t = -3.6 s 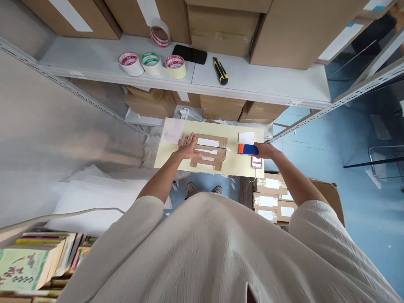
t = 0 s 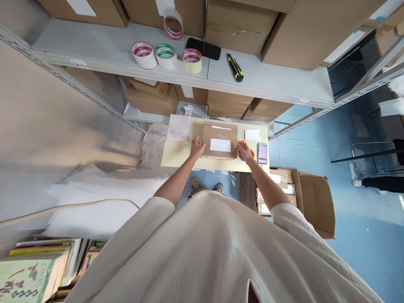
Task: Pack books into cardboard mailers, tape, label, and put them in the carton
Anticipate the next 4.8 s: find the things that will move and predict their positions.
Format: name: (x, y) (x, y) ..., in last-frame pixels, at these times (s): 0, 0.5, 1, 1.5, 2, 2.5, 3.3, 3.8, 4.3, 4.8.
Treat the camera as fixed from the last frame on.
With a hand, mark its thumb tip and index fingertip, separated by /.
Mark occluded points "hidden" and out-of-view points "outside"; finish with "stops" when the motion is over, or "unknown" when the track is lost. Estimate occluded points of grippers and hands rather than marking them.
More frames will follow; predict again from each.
book in white foam wrap: (179, 128) (179, 128) (179, 128) (179, 128) (179, 128) (179, 128) (179, 128) (179, 128) (179, 125) (169, 115)

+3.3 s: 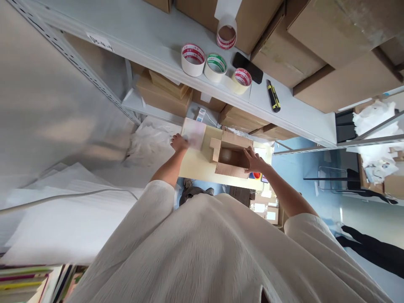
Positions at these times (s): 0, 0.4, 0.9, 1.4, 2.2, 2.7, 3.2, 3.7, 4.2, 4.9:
book in white foam wrap: (193, 134) (193, 134) (194, 132) (197, 127) (244, 151) (241, 158) (241, 158) (241, 158) (241, 158) hidden
left hand: (187, 141)/(182, 137) (188, 142)/(182, 138) (189, 143)/(185, 136) (189, 136)/(182, 132) (229, 150)/(231, 144) (224, 138)/(219, 132) (230, 161)/(224, 143) (229, 161)/(226, 149) (229, 159)/(232, 144) (233, 164)/(233, 153)
right hand: (243, 174)/(243, 149) (243, 174)/(244, 149) (243, 173)/(244, 149) (242, 172)/(242, 148) (242, 169)/(250, 149) (245, 168)/(255, 150) (257, 155)/(251, 151) (252, 156)/(246, 156) (249, 148)/(251, 134) (255, 162)/(253, 157)

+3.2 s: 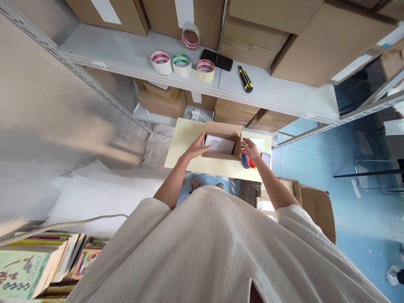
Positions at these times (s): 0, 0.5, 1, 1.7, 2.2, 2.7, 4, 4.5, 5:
blue and orange tape dispenser: (248, 161) (248, 161) (248, 161) (247, 156) (246, 156) (258, 144) (232, 138) (226, 139) (223, 138)
left hand: (212, 147)/(207, 132) (214, 149)/(212, 139) (215, 148)/(217, 133) (219, 152)/(219, 142) (220, 151)/(219, 141) (221, 151)/(221, 141) (219, 135)/(214, 126) (199, 138)/(192, 132) (200, 140)/(196, 137)
right hand: (241, 140)/(240, 138) (236, 141)/(234, 144) (236, 135)/(237, 121) (246, 150)/(246, 146) (242, 162)/(244, 161) (259, 145)/(259, 148) (233, 149)/(237, 141) (231, 146)/(234, 140) (231, 146)/(231, 139)

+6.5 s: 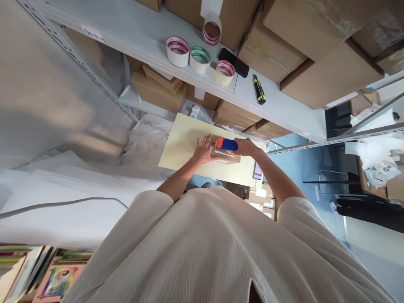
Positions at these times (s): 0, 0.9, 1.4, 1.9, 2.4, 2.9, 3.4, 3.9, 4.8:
blue and orange tape dispenser: (227, 145) (249, 150) (258, 157) (249, 156) (244, 155) (248, 155) (246, 161) (250, 164) (247, 162)
left hand: (218, 158)/(214, 137) (218, 158)/(213, 137) (216, 157)/(211, 136) (216, 158)/(210, 136) (216, 159)/(210, 137) (217, 158)/(211, 136) (218, 159)/(212, 139) (209, 156)/(209, 145) (215, 161)/(218, 148)
right hand: (233, 152)/(233, 145) (251, 159)/(253, 152) (263, 166)/(262, 159) (253, 164)/(250, 156) (245, 163)/(244, 154) (243, 163)/(247, 158) (243, 166)/(244, 163) (232, 161)/(235, 151) (240, 162)/(241, 157)

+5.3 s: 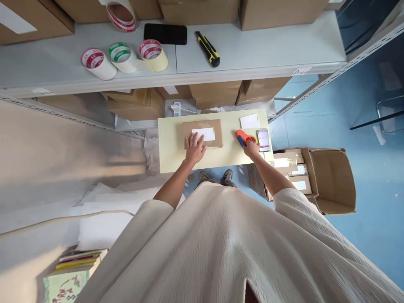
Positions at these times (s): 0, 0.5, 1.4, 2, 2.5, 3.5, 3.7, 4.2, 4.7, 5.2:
small brown cardboard mailer box: (203, 135) (202, 134) (202, 134) (204, 133) (202, 134) (202, 132) (202, 133) (204, 133) (211, 132) (214, 131)
blue and orange tape dispenser: (244, 139) (249, 137) (248, 145) (244, 150) (239, 156) (231, 157) (229, 157) (231, 156) (237, 150) (240, 155)
left hand: (207, 148)/(204, 136) (221, 133)/(222, 128) (234, 138)/(231, 128) (231, 136)/(227, 125) (230, 136)/(228, 125) (225, 140)/(225, 134) (225, 145)/(225, 141) (219, 150)/(225, 137) (229, 132)/(225, 121) (229, 124)/(224, 111)
right hand: (241, 144)/(244, 143) (247, 142)/(251, 141) (242, 151)/(247, 147) (238, 159)/(242, 156) (233, 164)/(236, 161) unknown

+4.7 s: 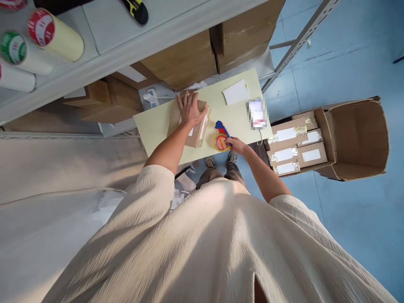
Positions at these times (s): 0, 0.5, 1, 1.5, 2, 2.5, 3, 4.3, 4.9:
small brown cardboard mailer box: (188, 120) (192, 118) (191, 112) (181, 113) (182, 115) (187, 112) (188, 112) (191, 104) (193, 107)
blue and orange tape dispenser: (222, 136) (227, 141) (227, 137) (227, 139) (226, 141) (224, 134) hidden (230, 139) (221, 143)
left hand: (211, 116)/(204, 101) (208, 105)/(199, 89) (214, 133)/(216, 114) (202, 94)/(193, 90) (205, 134)/(206, 110) (211, 111)/(199, 92) (210, 110)/(203, 89) (218, 113)/(209, 89) (214, 115)/(208, 93)

